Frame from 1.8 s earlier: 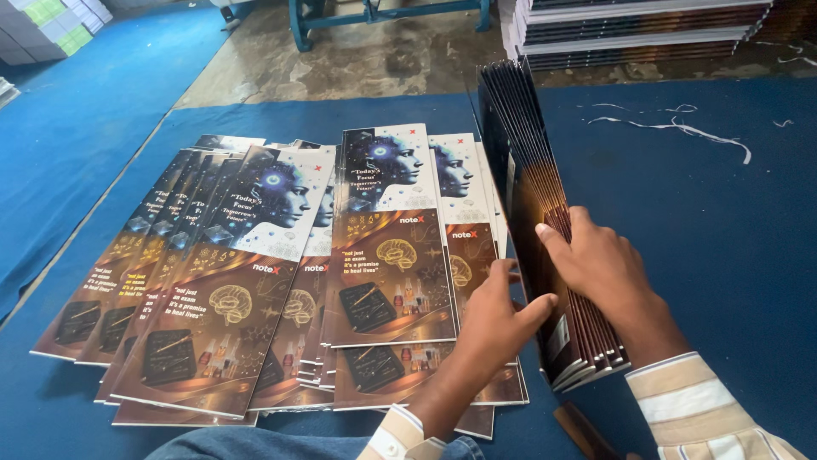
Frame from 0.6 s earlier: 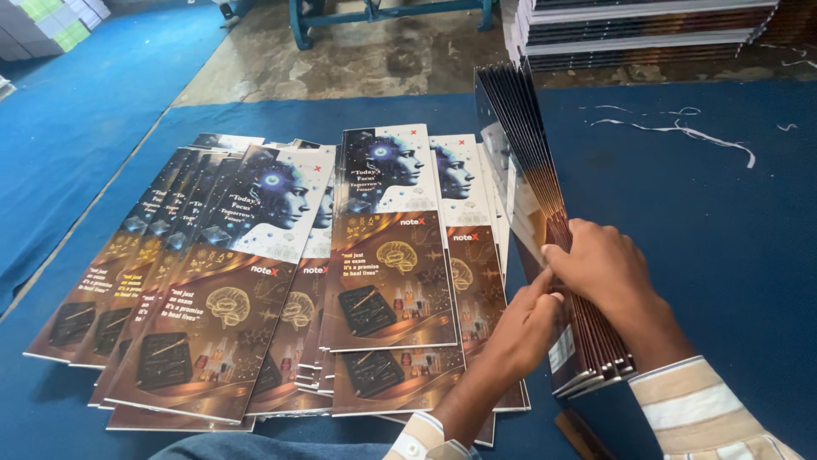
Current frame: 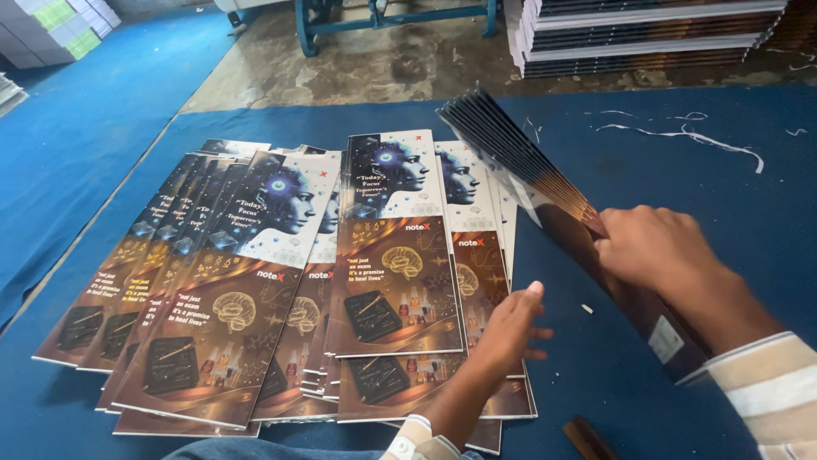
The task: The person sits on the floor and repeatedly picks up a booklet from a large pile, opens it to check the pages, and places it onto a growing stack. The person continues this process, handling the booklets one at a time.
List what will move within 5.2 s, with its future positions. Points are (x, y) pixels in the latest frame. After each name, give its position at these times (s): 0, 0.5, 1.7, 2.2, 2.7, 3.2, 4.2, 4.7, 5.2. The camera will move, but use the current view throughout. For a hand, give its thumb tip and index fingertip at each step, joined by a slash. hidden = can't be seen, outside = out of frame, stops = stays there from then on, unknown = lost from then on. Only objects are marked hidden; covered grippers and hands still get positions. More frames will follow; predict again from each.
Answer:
bundle of noteX booklets: (574, 236) (579, 270) (566, 256) (504, 284) (485, 302) (490, 303) (503, 310) (512, 315) (512, 247)
left hand: (536, 288)/(540, 296) (497, 203)/(497, 223) (475, 233)/(452, 236) (426, 294)/(417, 295) (420, 317)/(414, 313) (419, 321)/(413, 320) (321, 276)/(337, 295) (347, 314)/(355, 296) (338, 287)/(342, 262)
right hand: (605, 246)/(609, 234) (627, 303)/(631, 299) (670, 319)/(643, 288) (590, 320)/(556, 299) (636, 290)/(640, 291) (660, 299)/(664, 320) (659, 324)/(673, 321) (672, 320)/(678, 321) (671, 267)/(679, 250)

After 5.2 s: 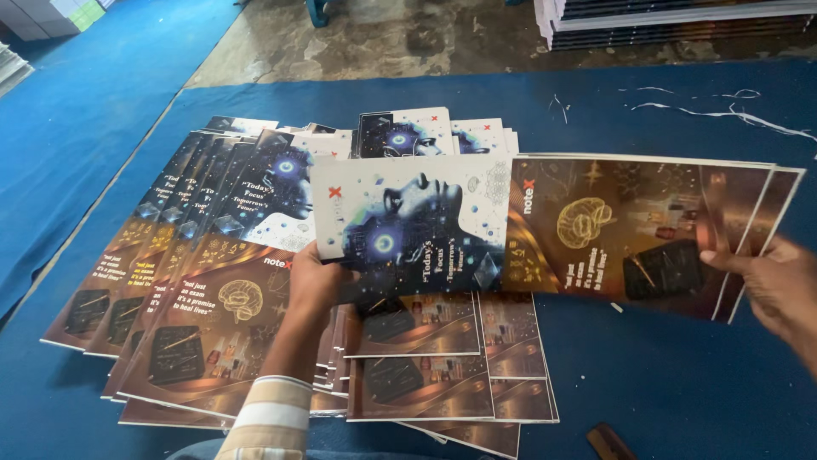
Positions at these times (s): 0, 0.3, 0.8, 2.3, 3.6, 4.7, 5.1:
bundle of noteX booklets: (536, 234) (533, 234) (538, 265) (536, 264) (527, 267) (539, 259) (624, 220)
left hand: (350, 273)/(354, 246) (355, 277)/(350, 248) (339, 269)/(339, 247) (338, 264)/(346, 252) (342, 264)/(346, 252) (353, 235)/(335, 218) (373, 258)/(360, 244)
right hand: (711, 258)/(720, 240) (708, 265)/(712, 249) (732, 276)/(718, 257) (735, 264)/(730, 249) (550, 269)/(556, 250) (586, 263)/(577, 250) (670, 215)/(681, 197)

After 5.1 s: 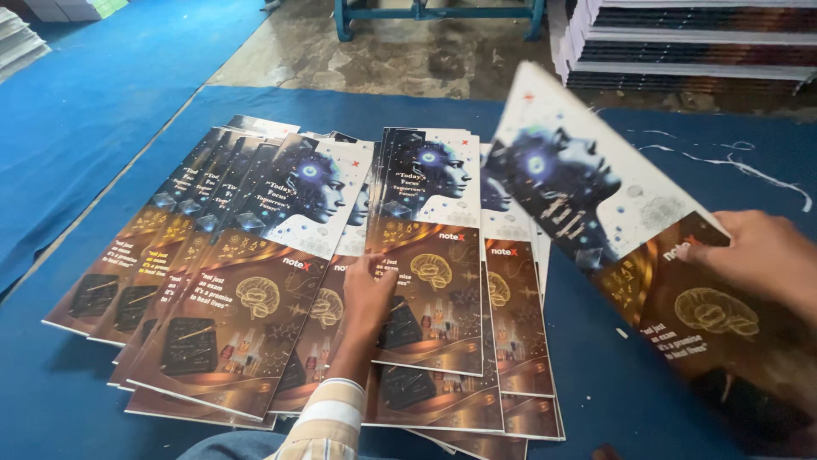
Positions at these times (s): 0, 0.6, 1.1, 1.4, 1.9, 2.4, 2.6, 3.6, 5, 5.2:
bundle of noteX booklets: (638, 256) (657, 271) (650, 263) (648, 263) (649, 268) (650, 269) (657, 267) (654, 250) stops
blue and brown noteX booklet: (426, 243) (426, 243) (426, 243) (426, 243) (420, 246) (457, 241) (511, 236) (625, 256) (633, 263) (632, 262)
left hand: (391, 271)/(379, 257) (441, 321)/(431, 287) (450, 377)/(445, 299) (454, 371)/(445, 305) (406, 318)/(363, 294) (406, 292)/(406, 279) (447, 301)/(447, 278) (574, 347)/(564, 312) (399, 309)/(354, 292) (400, 310)/(359, 299)
right hand: (684, 254)/(694, 238) (672, 256)/(686, 255) (657, 248)/(672, 255) (663, 248)/(694, 235) (674, 272)/(700, 250) (682, 278)/(701, 247) (685, 276)/(699, 241) (670, 237)/(688, 216) (669, 276)/(696, 218) (668, 275)/(694, 218)

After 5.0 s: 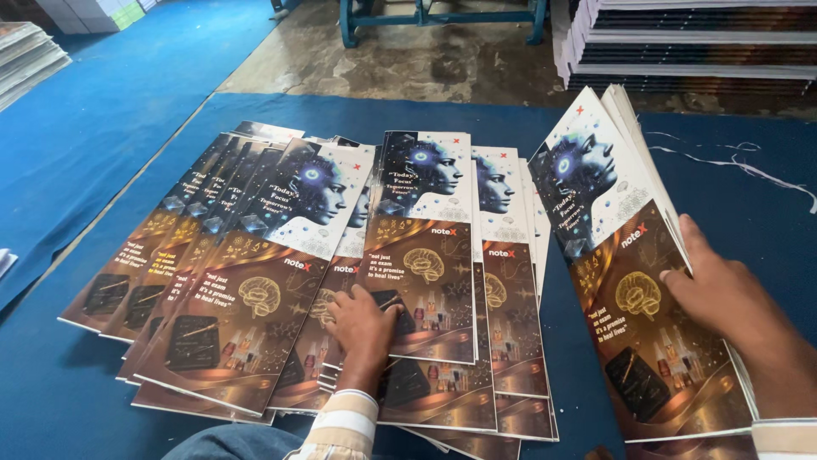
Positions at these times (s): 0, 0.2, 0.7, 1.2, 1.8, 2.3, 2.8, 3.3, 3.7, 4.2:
bundle of noteX booklets: (657, 256) (656, 257) (654, 263) (652, 261) (655, 262) (653, 264) (639, 266) (666, 254) (673, 231) (612, 284)
blue and brown noteX booklet: (420, 238) (420, 238) (433, 241) (502, 241) (562, 262) (594, 263) (622, 264) (660, 255) (666, 234) (612, 286)
left hand: (399, 306)/(355, 289) (400, 307)/(360, 296) (380, 294)/(367, 275) (449, 317)/(452, 297) (504, 349)/(501, 326) (543, 361)/(540, 337) (592, 358)/(576, 332) (572, 304)/(556, 295) (514, 225)/(477, 197) (449, 229)/(434, 204)
right hand: (670, 277)/(698, 218) (669, 276)/(696, 219) (666, 277)/(692, 219) (664, 275)/(689, 219) (656, 273)/(681, 218) (640, 253)/(679, 225) (647, 283)/(680, 222) (718, 265)/(722, 252) (754, 259)/(748, 233) (724, 314)/(696, 286)

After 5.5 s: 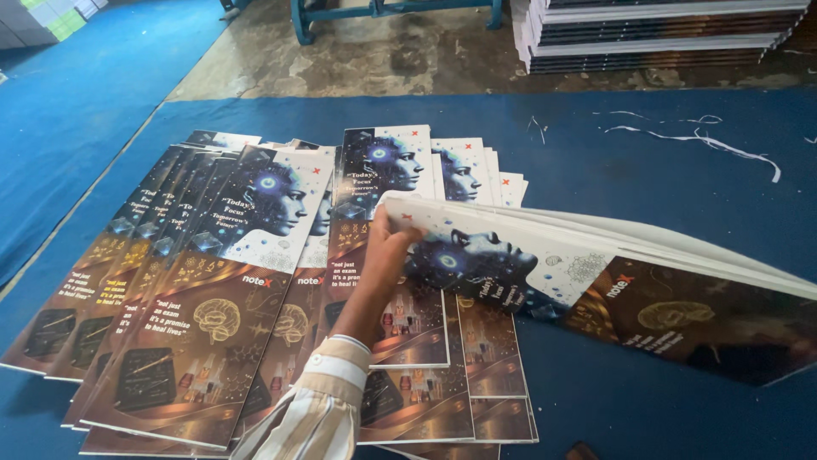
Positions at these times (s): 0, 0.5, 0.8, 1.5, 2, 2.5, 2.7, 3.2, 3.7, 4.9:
bundle of noteX booklets: (594, 284) (589, 288) (596, 289) (563, 280) (560, 281) (611, 245) (604, 214) (623, 212) (631, 233) (643, 235)
blue and brown noteX booklet: (590, 291) (586, 295) (592, 295) (559, 287) (556, 285) (612, 245) (604, 214) (623, 212) (635, 233) (646, 234)
left hand: (414, 235)/(409, 206) (411, 234)/(415, 206) (415, 231)/(420, 206) (415, 229)/(419, 206) (416, 228)/(416, 205) (464, 245)/(439, 246) (577, 299)/(542, 293) (648, 351)/(635, 332) (660, 375)/(637, 373) (663, 362)/(637, 364)

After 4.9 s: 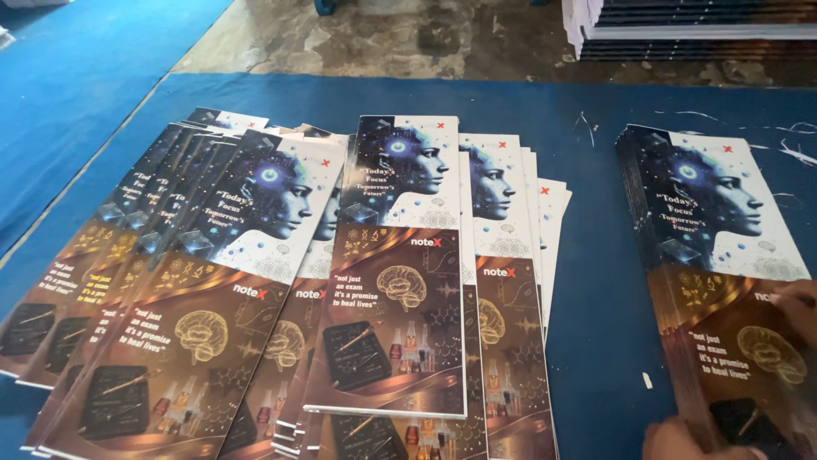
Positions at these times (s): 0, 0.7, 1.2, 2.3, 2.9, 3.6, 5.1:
bundle of noteX booklets: (728, 287) (723, 376) stops
blue and brown noteX booklet: (733, 287) (730, 374) stops
blue and brown noteX booklet: (398, 252) (398, 252) (398, 252) (442, 278) (545, 292) (623, 280) (619, 274)
blue and brown noteX booklet: hidden hidden hidden (319, 323) (319, 323) (319, 323) (344, 321)
left hand: (728, 437)/(687, 428) (390, 369)/(368, 368) (360, 355)/(330, 340) (423, 373)/(403, 335) outside/(538, 397) (372, 360)/(330, 339) (351, 362)/(333, 338)
right hand: (751, 342)/(785, 317) (710, 301)/(732, 292) (537, 391)/(549, 364) (490, 346)/(501, 326) (552, 332)/(571, 286) (677, 324)/(689, 256) (661, 317)/(685, 253)

